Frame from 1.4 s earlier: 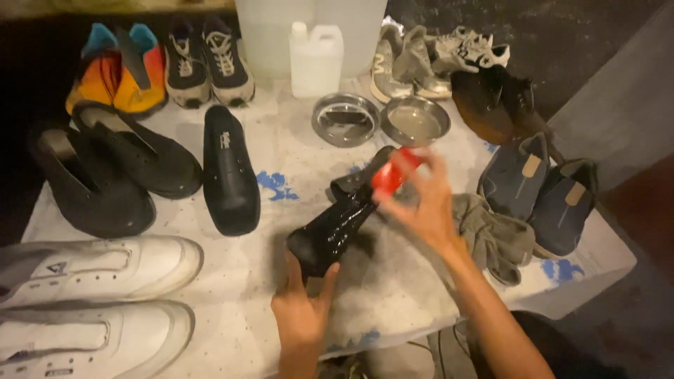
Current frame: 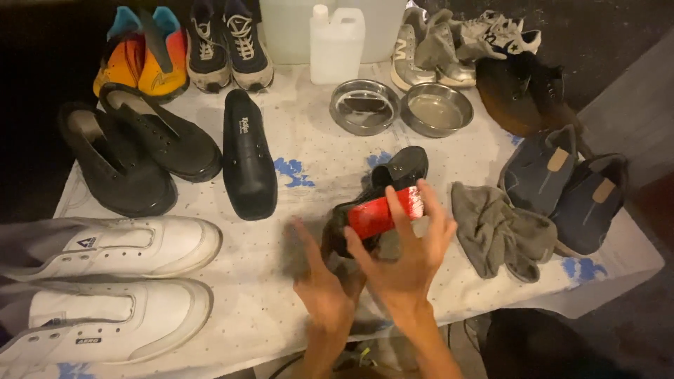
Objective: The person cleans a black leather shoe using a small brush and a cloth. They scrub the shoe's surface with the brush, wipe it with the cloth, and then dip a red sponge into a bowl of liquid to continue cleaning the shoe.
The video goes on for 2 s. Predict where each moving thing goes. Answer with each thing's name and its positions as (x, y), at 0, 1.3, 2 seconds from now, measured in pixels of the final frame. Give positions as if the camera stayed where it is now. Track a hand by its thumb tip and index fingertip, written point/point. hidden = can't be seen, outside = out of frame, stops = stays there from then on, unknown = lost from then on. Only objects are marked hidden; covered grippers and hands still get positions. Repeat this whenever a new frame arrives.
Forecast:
wet black leather shoe: (377, 196) (403, 196) (408, 199)
small red scrub brush: (383, 212) (440, 222) (462, 218)
left hand: (359, 256)/(295, 227) (424, 235)/(348, 208) (435, 237)/(354, 208)
right hand: (350, 225)/(386, 190) (410, 234)/(451, 204) (433, 220)/(477, 200)

